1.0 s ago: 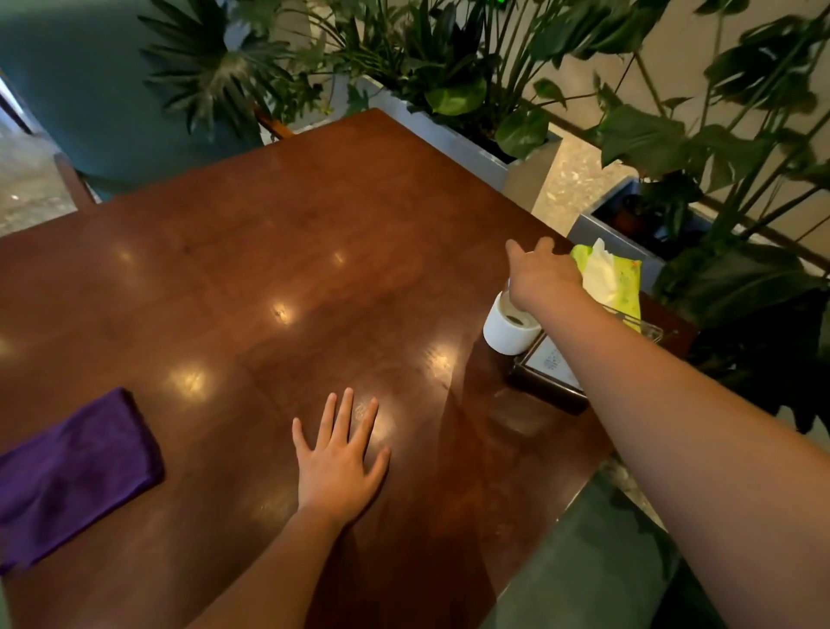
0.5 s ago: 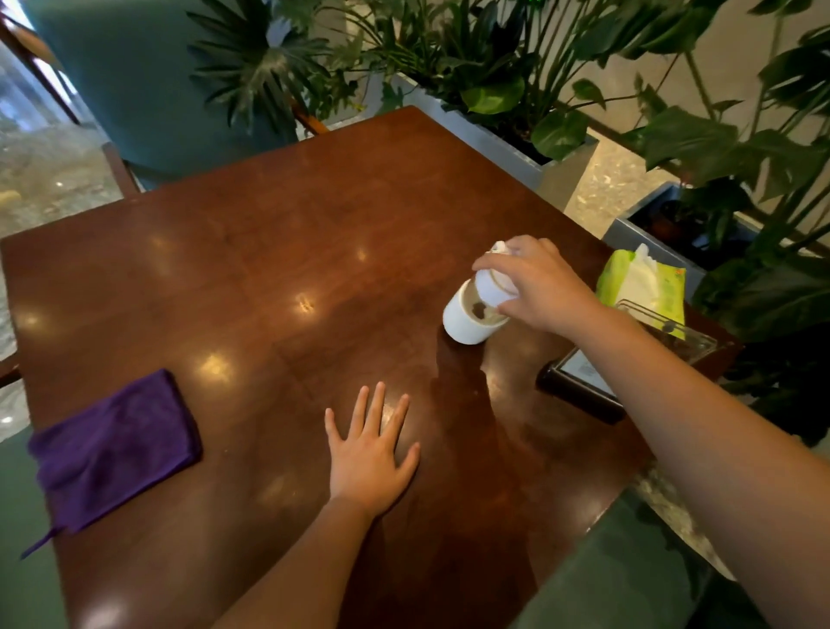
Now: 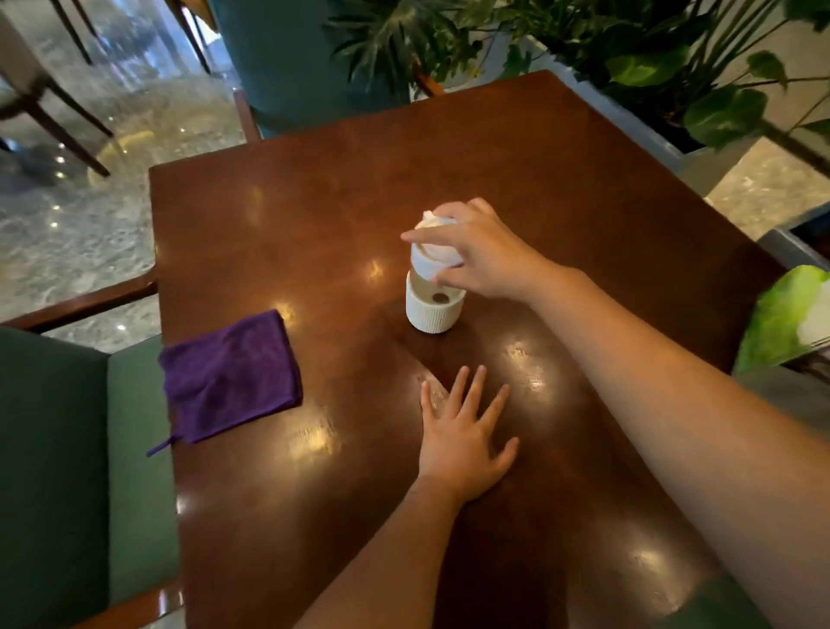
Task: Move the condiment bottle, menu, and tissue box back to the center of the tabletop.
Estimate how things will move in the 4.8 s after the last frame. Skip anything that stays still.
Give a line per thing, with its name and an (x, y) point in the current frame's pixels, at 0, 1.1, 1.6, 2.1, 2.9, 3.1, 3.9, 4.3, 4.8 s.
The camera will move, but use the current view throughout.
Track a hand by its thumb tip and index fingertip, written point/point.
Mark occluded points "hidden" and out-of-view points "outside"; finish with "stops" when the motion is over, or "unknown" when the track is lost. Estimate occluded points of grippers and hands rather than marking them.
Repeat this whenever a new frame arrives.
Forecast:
white and clear condiment bottle: (436, 275) (395, 265) stops
acrylic menu stand with black base: (796, 403) (796, 403) (796, 403) (796, 398) (633, 312) (568, 272) (487, 234) stops
left hand: (516, 434)/(505, 379) (518, 433)/(506, 381) (524, 435)/(508, 379) (569, 451)/(555, 392) stops
right hand: (433, 275)/(403, 233) (395, 265)/(376, 216) (607, 303)/(609, 256) outside (715, 273)/(705, 249) (622, 229)/(610, 217) (527, 171)/(508, 166) (528, 174)/(511, 168) (524, 188)/(510, 158)

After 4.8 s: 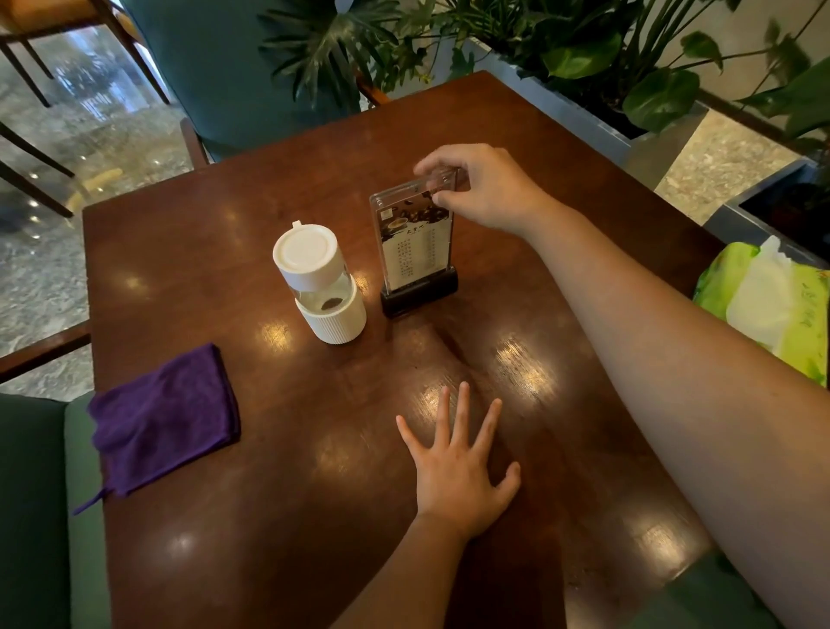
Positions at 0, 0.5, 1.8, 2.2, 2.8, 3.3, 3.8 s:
green tissue pack: (768, 309) (768, 309) (697, 286) (629, 300) (582, 296) (536, 258) (514, 229)
right hand: (432, 195)/(414, 167) (603, 293)/(611, 253) (728, 304)/(722, 300) (656, 298)/(665, 294) (613, 317)/(600, 294) (576, 243)/(568, 243) (542, 236)/(535, 229)

